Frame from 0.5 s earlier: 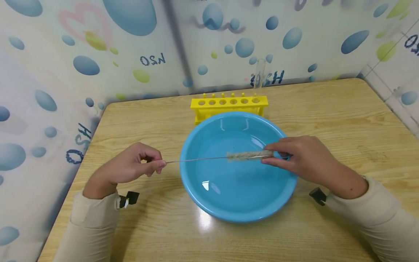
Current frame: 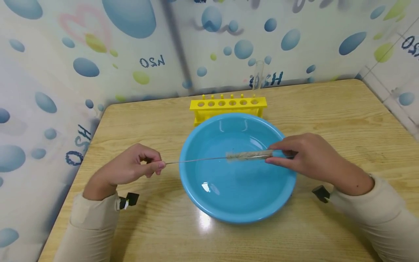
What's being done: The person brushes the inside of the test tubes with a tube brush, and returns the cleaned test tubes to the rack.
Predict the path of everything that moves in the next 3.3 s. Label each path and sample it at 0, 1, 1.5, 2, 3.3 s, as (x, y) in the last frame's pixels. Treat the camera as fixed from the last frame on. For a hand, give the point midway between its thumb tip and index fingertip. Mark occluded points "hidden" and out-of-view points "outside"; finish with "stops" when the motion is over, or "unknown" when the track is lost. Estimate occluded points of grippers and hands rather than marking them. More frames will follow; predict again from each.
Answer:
clear glass test tube: (274, 154) (282, 149) (285, 147) (290, 144) (221, 63)
left hand: (157, 170) (152, 168) (154, 168) (151, 166) (177, 172)
right hand: (265, 158) (276, 155) (283, 152) (289, 148) (214, 71)

